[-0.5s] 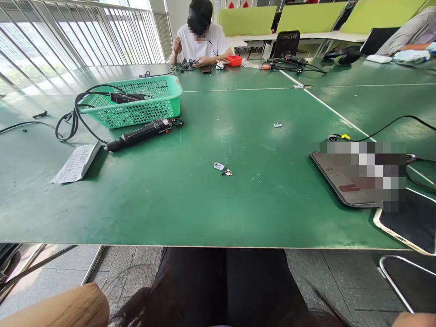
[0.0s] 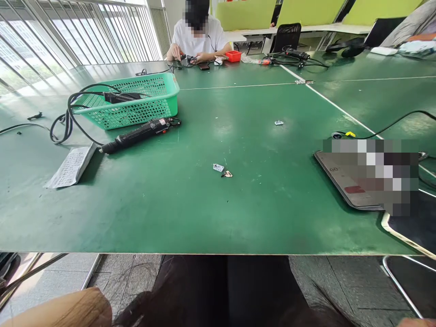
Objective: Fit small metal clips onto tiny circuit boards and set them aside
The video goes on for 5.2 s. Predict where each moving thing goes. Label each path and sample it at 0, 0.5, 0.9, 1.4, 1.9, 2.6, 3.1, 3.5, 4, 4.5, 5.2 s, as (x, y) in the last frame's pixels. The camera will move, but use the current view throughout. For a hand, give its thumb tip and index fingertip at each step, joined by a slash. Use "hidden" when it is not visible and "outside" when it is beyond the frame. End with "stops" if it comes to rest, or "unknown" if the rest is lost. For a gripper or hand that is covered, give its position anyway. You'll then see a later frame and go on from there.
tiny blue circuit board: (218, 167) (218, 167) (217, 169) (219, 165) (226, 164) (227, 161) stops

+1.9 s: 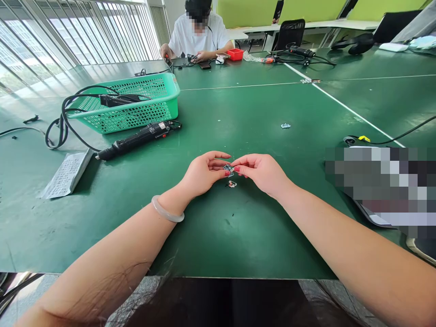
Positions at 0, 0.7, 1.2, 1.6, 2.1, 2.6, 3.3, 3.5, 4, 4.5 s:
tiny blue circuit board: (229, 169) (230, 166) (230, 163) (228, 161) (230, 162) (231, 163) (229, 164) (223, 160) (225, 164) (234, 170)
left hand: (231, 174)/(230, 159) (233, 165)/(232, 161) (235, 169)/(234, 159) (231, 165)/(232, 157) (233, 171)/(234, 157) (234, 172)/(235, 158) (232, 174)/(234, 160) (227, 168)/(227, 157) (226, 174)/(226, 160) (237, 178)/(235, 169)
right hand: (233, 168)/(230, 168) (229, 164)/(232, 167) (231, 163)/(241, 174) (232, 166)/(232, 165) (235, 163)/(234, 168) (235, 164)/(234, 169) (233, 166)/(232, 171) (232, 175)/(231, 176) (230, 177)/(230, 181) (229, 166)/(233, 169)

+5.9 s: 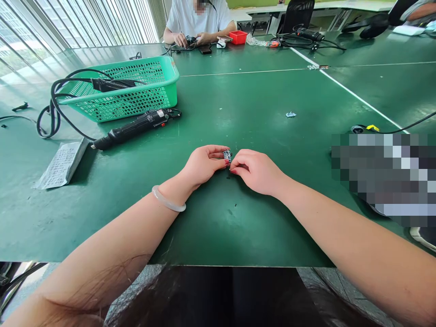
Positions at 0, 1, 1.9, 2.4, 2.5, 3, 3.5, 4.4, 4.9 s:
small metal clip: (235, 174) (235, 174) (231, 170) (233, 166) (232, 164) (233, 164) stops
left hand: (230, 163)/(230, 151) (236, 164)/(236, 153) (222, 152)/(219, 148) (224, 152)/(220, 149) (223, 151)/(222, 147) (225, 154)/(227, 147) (226, 155)/(229, 149) (226, 155)/(228, 149) (235, 159)/(230, 153)
right hand: (234, 168)/(233, 175) (237, 155)/(234, 155) (234, 172)/(234, 172) (236, 163)/(235, 168) (236, 162)/(234, 166) (237, 162)/(236, 167) (238, 163)/(241, 170) (233, 160)/(234, 166) (237, 155)/(238, 160)

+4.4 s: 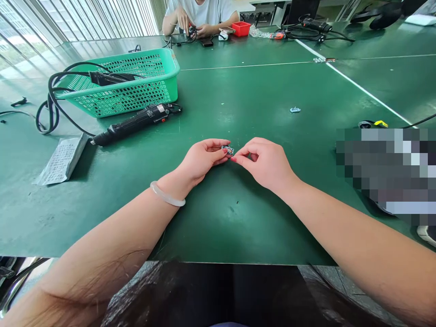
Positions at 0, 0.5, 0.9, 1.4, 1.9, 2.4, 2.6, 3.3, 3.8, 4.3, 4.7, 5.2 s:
left hand: (227, 151)/(230, 145) (236, 155)/(232, 150) (237, 154)/(232, 148) (237, 156)/(233, 149) (237, 158)/(235, 150) (240, 157)/(236, 152) (237, 155)/(233, 149) (237, 153)/(235, 151) (238, 152)/(234, 151) (238, 155)/(233, 150) (241, 158)/(235, 150) (242, 158)/(235, 150)
right hand: (234, 157)/(235, 162) (239, 151)/(239, 156) (242, 147)/(243, 155) (242, 146)/(243, 156) (240, 147)/(243, 158) (239, 150)/(234, 157) (241, 151)/(233, 153) (242, 150)/(237, 155) (243, 152)/(237, 158) (241, 153)/(237, 158) (240, 156)/(234, 156) (241, 156)/(238, 158)

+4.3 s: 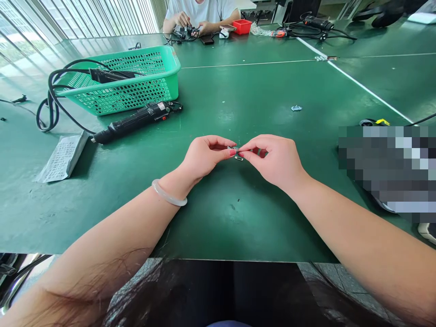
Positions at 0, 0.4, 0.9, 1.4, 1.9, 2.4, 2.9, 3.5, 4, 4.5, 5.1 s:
tiny blue circuit board: (234, 150) (235, 151) (235, 151) (236, 152) (237, 153) (235, 152) (235, 152) (235, 152) (241, 160) (243, 166) (244, 167)
left hand: (239, 153)/(234, 148) (242, 155)/(236, 148) (243, 156)/(237, 148) (241, 157)/(238, 146) (240, 155)/(238, 147) (235, 154)/(236, 143) (235, 152)/(235, 144) (234, 152)/(235, 145) (243, 162)/(244, 153) (247, 169)/(252, 157) (246, 170)/(254, 157)
right hand: (242, 151)/(238, 156) (241, 154)/(235, 154) (242, 154)/(239, 156) (241, 156)/(239, 156) (242, 154)/(237, 154) (278, 202)/(273, 197) (251, 176)/(255, 180) (244, 170)/(246, 176) (252, 153)/(249, 162) (252, 158)/(247, 170) (250, 159)/(246, 170)

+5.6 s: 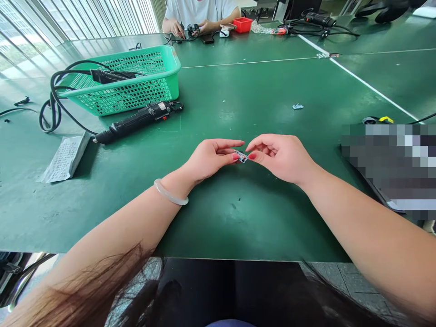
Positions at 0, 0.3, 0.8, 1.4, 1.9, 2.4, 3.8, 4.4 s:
tiny blue circuit board: (241, 156) (239, 152) (247, 148) (246, 150) (245, 155) (244, 156) (241, 155) (235, 156)
left hand: (244, 158)/(245, 144) (243, 153)/(240, 143) (236, 156)/(236, 148) (233, 150)/(234, 152) (237, 150)/(237, 152) (239, 153)/(237, 154) (237, 159)/(237, 150) (233, 159)/(231, 155)

